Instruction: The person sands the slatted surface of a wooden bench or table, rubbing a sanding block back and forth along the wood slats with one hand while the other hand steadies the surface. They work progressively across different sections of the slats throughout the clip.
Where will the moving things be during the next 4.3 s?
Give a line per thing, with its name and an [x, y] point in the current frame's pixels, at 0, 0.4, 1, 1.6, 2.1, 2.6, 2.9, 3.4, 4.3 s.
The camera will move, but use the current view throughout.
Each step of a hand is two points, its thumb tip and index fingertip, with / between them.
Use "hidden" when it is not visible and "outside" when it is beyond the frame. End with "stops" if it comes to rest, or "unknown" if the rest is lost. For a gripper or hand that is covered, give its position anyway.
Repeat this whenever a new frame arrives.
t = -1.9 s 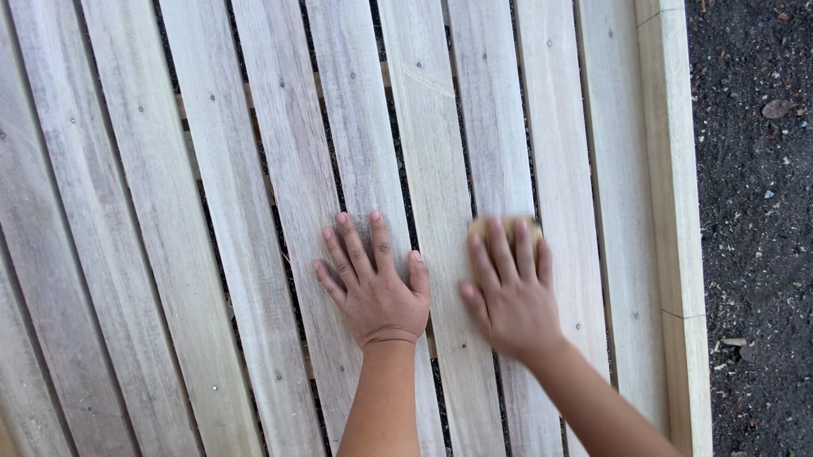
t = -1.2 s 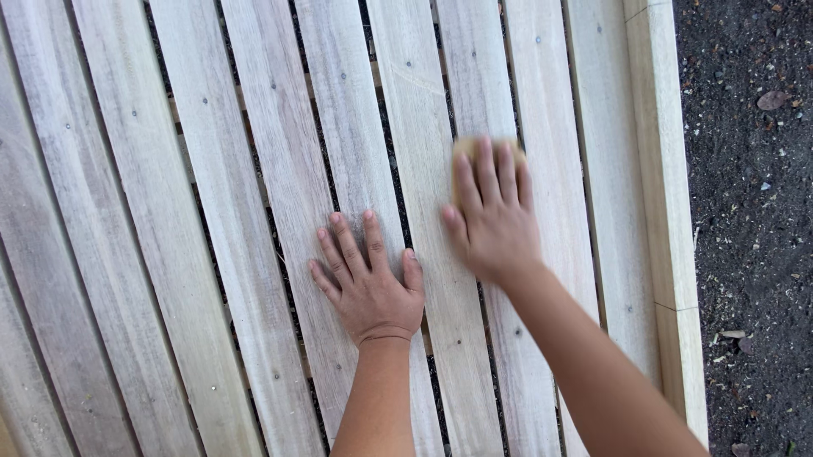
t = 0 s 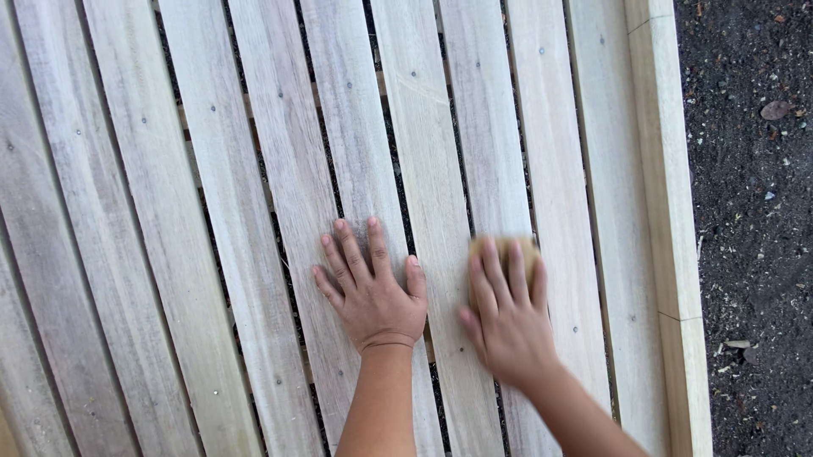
tan sanding block: [506, 272] [601, 203] [550, 320] [531, 113] [540, 188] [543, 191] [557, 326] [541, 77] [528, 73]
left hand: [419, 263]/[379, 222] [519, 351]/[482, 313] [436, 264]/[393, 219] [451, 298]/[410, 256] [447, 278]/[404, 233] [454, 297]/[412, 253] [446, 294]/[403, 250] [459, 313]/[418, 272] [451, 312]/[410, 270]
right hand: [465, 307]/[484, 248] [543, 230]/[559, 175] [505, 358]/[518, 298] [485, 152]/[495, 90] [496, 224]/[509, 165] [500, 229]/[514, 166] [520, 357]/[524, 295] [495, 114]/[508, 49] [480, 112]/[492, 50]

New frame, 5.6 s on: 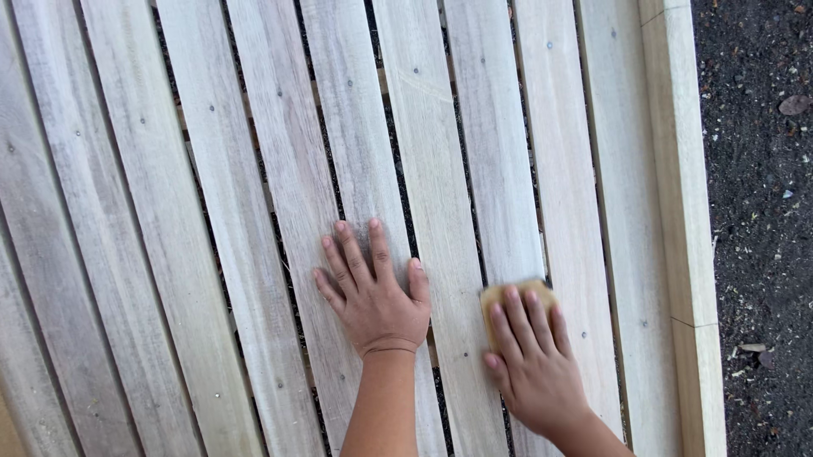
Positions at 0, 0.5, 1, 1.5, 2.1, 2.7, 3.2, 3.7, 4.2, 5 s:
tan sanding block: [522, 317] outside [518, 329] [471, 16] [497, 193] [507, 262] [475, 38] [516, 326] [475, 29] [486, 101]
right hand: [487, 347]/[495, 288] [426, 23]/outside [480, 365]/[496, 303] [419, 48]/outside [453, 225]/[466, 170] [471, 293]/[484, 232] [421, 70]/[444, 9] [476, 355]/[492, 296] [424, 65]/[445, 5] [433, 129]/[453, 69]

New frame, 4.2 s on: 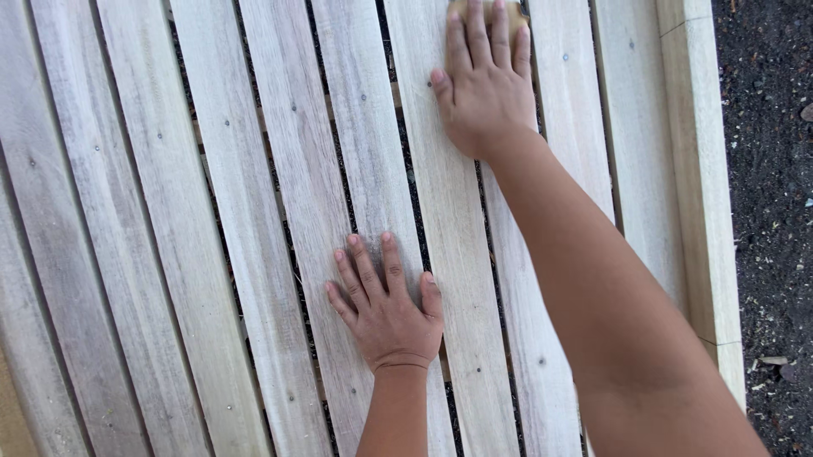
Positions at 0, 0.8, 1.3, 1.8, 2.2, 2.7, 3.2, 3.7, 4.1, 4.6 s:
tan sanding block: [486, 32] [498, 104] [509, 263] [473, 49] [501, 234] [483, 68] [507, 266] [469, 25] [503, 256] [474, 32]
left hand: [425, 276]/[384, 234] [423, 272]/[380, 229] [419, 269]/[377, 225] [416, 266]/[375, 223] [414, 266]/[372, 224] stops
right hand: [435, 68]/[456, 8] [444, 133]/[464, 72] [470, 299]/[489, 237] [421, 86]/[446, 24] [462, 265]/[485, 210] [435, 98]/[454, 37] [470, 298]/[486, 242] [422, 61]/outside [463, 290]/[479, 232] [421, 61]/[444, 2]

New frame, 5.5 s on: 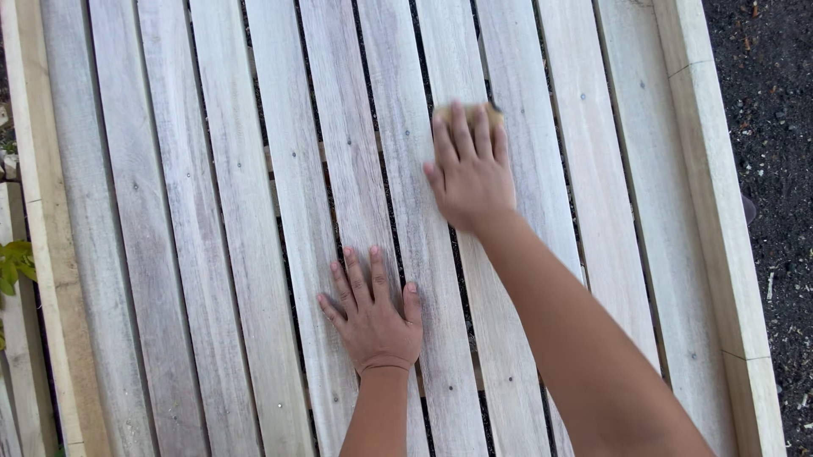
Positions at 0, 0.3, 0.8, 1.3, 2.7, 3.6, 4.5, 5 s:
tan sanding block: [469, 136] [477, 207] [471, 165] [498, 290] [504, 95] [516, 117] [532, 192] [544, 263]
right hand: [428, 162]/[440, 113] [441, 236]/[449, 185] [439, 190]/[445, 143] [474, 330]/[486, 282] [469, 131]/[495, 91] [475, 139]/[497, 94] [488, 224]/[505, 181] [501, 289]/[518, 254]

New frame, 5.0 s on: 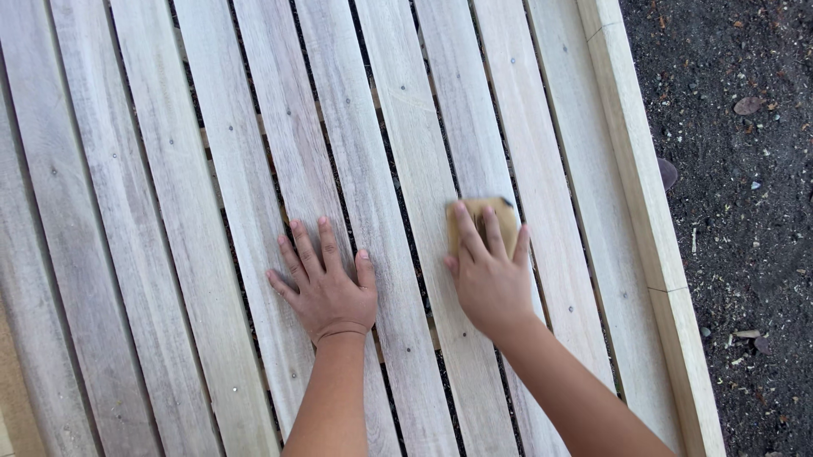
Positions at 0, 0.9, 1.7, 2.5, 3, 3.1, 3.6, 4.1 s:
tan sanding block: [484, 231] [472, 189] [451, 95] [452, 105] [452, 297] [448, 285] [408, 123] [436, 216]
right hand: [446, 259]/[461, 225] [435, 218]/[451, 185] [413, 116]/[429, 88] [412, 122]/[429, 78] [426, 334]/[433, 284] [419, 327]/[425, 275] [375, 155]/[388, 104] [402, 248]/[407, 201]

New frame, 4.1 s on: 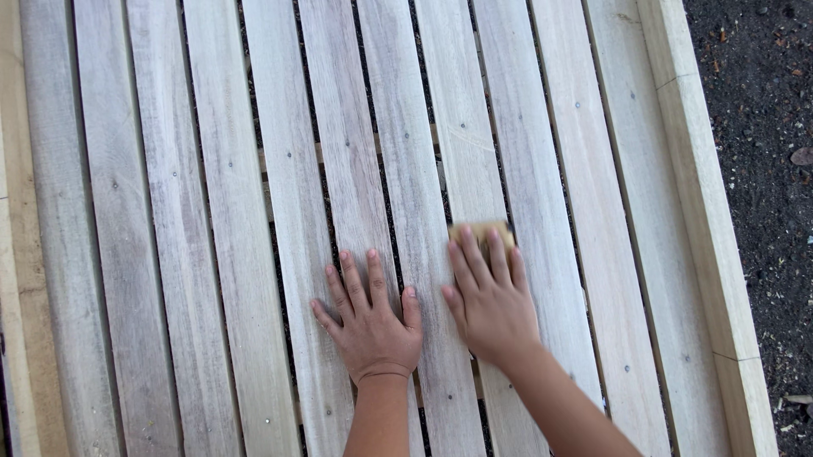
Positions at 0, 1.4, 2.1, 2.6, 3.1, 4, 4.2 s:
tan sanding block: [484, 256] [484, 262] [483, 250] [462, 138] [488, 280] [478, 222] [463, 139]
right hand: [446, 287]/[454, 238] [446, 298]/[449, 248] [448, 283]/[465, 232] [426, 168]/[439, 125] [455, 314]/[464, 265] [444, 250]/[452, 205] [429, 168]/[439, 126]

